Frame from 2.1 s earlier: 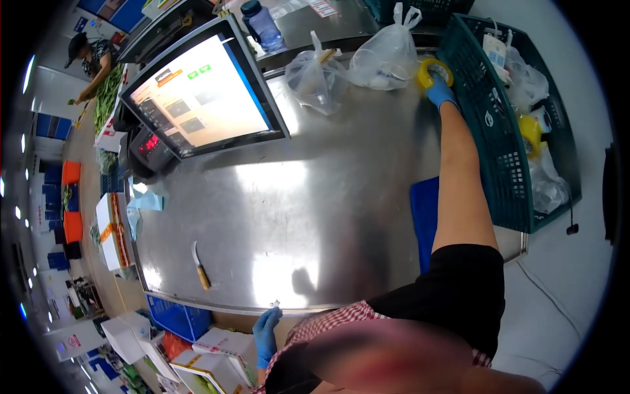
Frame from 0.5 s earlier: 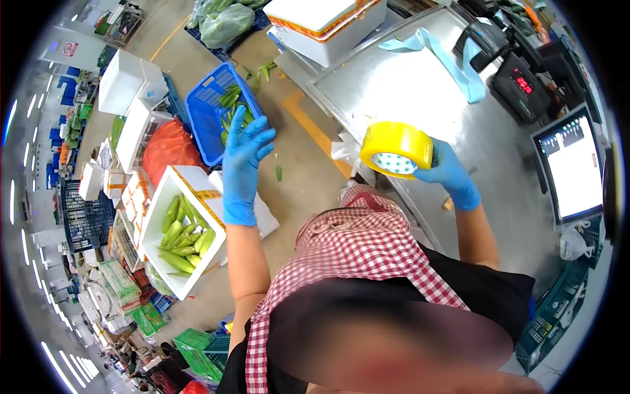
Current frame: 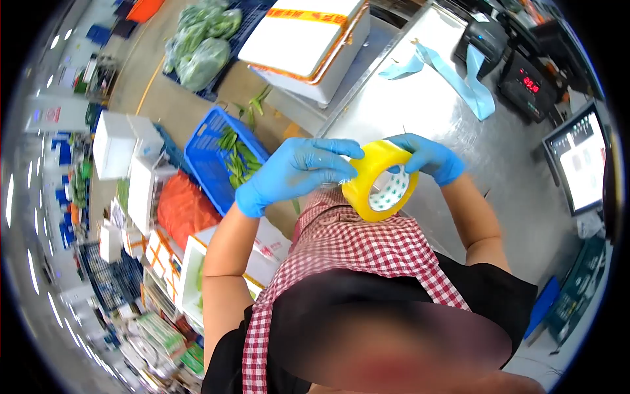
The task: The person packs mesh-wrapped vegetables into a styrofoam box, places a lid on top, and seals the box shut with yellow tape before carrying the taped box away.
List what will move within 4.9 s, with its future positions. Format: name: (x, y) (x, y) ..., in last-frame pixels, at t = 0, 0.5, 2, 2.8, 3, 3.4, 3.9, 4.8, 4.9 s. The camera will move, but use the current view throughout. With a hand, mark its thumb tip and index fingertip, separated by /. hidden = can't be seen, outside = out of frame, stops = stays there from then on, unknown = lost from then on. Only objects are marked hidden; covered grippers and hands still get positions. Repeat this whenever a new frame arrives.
yellow tape roll: (380, 180) (324, 57) (308, 59) (383, 12) (381, 17) (380, 18) (376, 24) (305, 109) (296, 107)
left hand: (336, 181)/(352, 172) (308, 40)/(316, 43) (307, 39)/(310, 45) outside outside outside (356, 7)/outside (311, 64)/(328, 42) (311, 63)/(328, 42)
right hand: (402, 169)/(373, 152) (309, 76)/(351, 39) (302, 65)/(314, 69) (390, 11)/(397, 7) (390, 16)/(394, 12) (388, 18)/(393, 15) (383, 26)/(397, 26) (311, 115)/(328, 105) (302, 114)/(318, 105)

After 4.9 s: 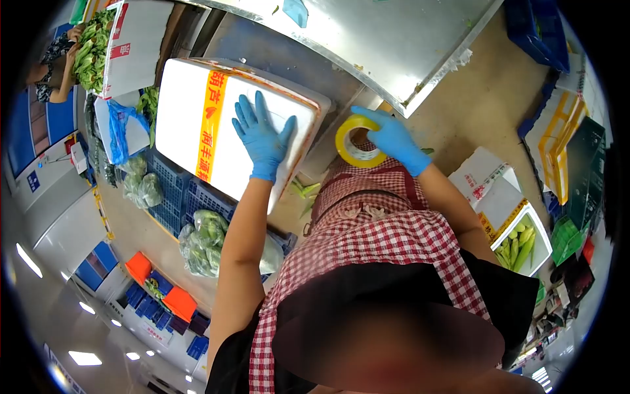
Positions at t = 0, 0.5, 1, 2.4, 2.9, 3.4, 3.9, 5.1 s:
yellow tape roll: (361, 141) (334, 162) (327, 170) (266, 212) (233, 199) (185, 186) (157, 151) (168, 29)
left hand: (291, 118)/(256, 94) (284, 115)/(255, 94) (314, 171)/(303, 162) (259, 224)/(269, 206) (260, 209)/(273, 208) (261, 210)/(260, 206) (262, 207)/(260, 204) (260, 210)/(274, 203)
right hand: (372, 134)/(358, 111) (345, 156)/(338, 129) (333, 168)/(334, 136) (258, 213)/(267, 214) (236, 206)/(244, 207) (181, 191)/(188, 194) (154, 155)/(164, 159) (160, 34)/(158, 36)

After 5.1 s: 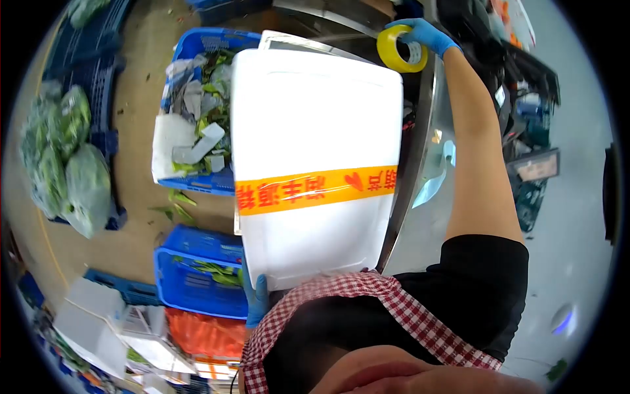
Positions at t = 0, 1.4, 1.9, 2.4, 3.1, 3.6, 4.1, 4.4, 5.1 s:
yellow tape roll: (403, 48) (381, 151) (386, 163) (388, 193) (364, 277) (350, 280) (340, 277) (330, 272) (320, 271)
left hand: (261, 277)/(251, 263) (230, 263)/(236, 253) (252, 268)/(242, 249) (253, 268)/(240, 246) (249, 267)/(236, 244) (259, 273)/(241, 247) (259, 273)/(243, 248) (320, 292)/(309, 272) (315, 281)/(308, 271)
right hand: (400, 38)/(392, 27) (394, 153)/(398, 141) (396, 168)/(400, 154) (399, 195)/(404, 176) (372, 272)/(379, 252) (358, 274)/(367, 255) (346, 271)/(360, 252) (333, 266)/(352, 242) (327, 272)/(324, 261)

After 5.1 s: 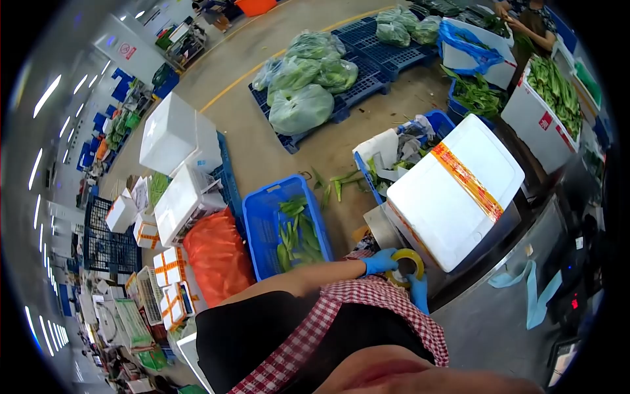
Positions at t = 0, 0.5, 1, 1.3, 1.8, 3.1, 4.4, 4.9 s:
yellow tape roll: (405, 268) (405, 267) (405, 264) (397, 253) (370, 215) (389, 172) (514, 157) (533, 207)
left hand: (398, 266)/(399, 258) (396, 265)/(399, 253) (398, 261)/(400, 250) (388, 250)/(389, 242) (367, 227)/(368, 223) (400, 199)/(381, 198) (415, 192)/(400, 183) (412, 195)/(403, 194)
right hand: (407, 274)/(411, 269) (407, 274)/(409, 271) (406, 282)/(406, 284) (416, 276)/(418, 273) (370, 202)/(368, 190) (380, 166)/(372, 170) (515, 152)/(510, 145) (534, 200)/(531, 192)

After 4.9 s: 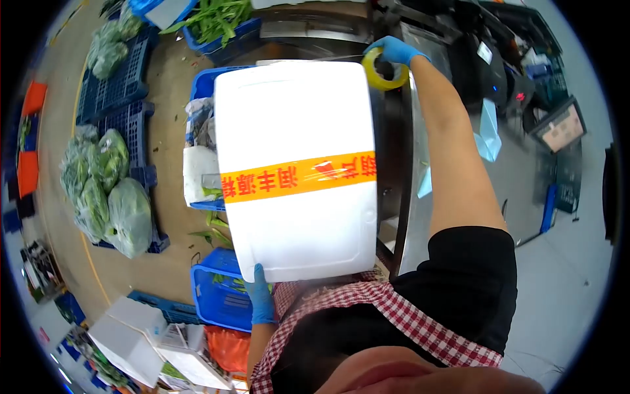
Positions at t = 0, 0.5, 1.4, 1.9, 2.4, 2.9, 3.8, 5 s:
yellow tape roll: (386, 67) (373, 105) (377, 278) (332, 290) (341, 304) (343, 299) (310, 321) (442, 306)
small knife with wooden handle: hidden (501, 222) (501, 222) (501, 222) (501, 222) (495, 224) (358, 292) (501, 248)
left hand: (258, 265)/(252, 257) (251, 264)/(244, 254) (252, 267)/(248, 253) (338, 291)/(334, 269) (336, 302)/(343, 283) (336, 296)/(343, 277) (302, 321)/(301, 307) (430, 307)/(429, 297)
right hand: (379, 58)/(366, 52) (385, 96)/(372, 86) (390, 274)/(401, 245) (340, 289)/(354, 262) (494, 233)/(494, 229) (489, 229)/(489, 225) (362, 297)/(361, 285) (446, 319)/(453, 298)

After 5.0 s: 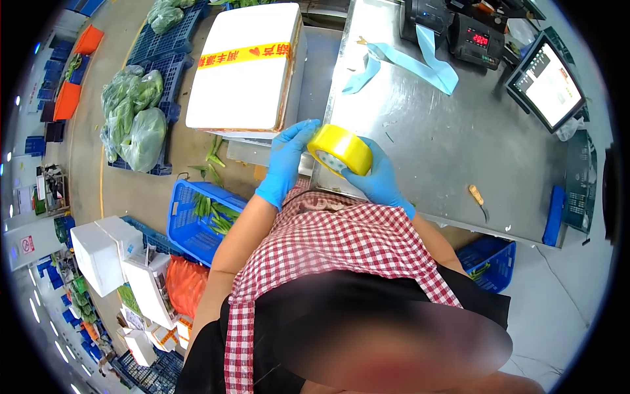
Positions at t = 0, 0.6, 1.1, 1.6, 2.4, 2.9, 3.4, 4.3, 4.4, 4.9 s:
yellow tape roll: (340, 151) (358, 172) (357, 176) (375, 137) (432, 115) stops
white lidded styrofoam box with orange printed tape: (246, 69) (246, 69) (246, 69) (246, 69) (235, 77) (227, 77) (223, 76) (243, 98) (244, 102) (222, 106)
left hand: (311, 128)/(316, 124) (284, 127)/(314, 145) (318, 149)/(322, 141) (309, 156)/(314, 153) (198, 177)/(203, 174) (199, 108)/(197, 107) (175, 81)/(182, 79) (216, 133)/(226, 130) (210, 130)/(223, 129) (196, 126)/(209, 125)
right hand: (344, 169)/(352, 140) (364, 194)/(368, 161) (374, 184)/(360, 161) (396, 133)/(380, 120) (277, 90)/(295, 75) (271, 90)/(283, 87) (277, 32)/(280, 24) (295, 26)/(299, 37) (309, 34)/(312, 44) (286, 41)/(281, 54)

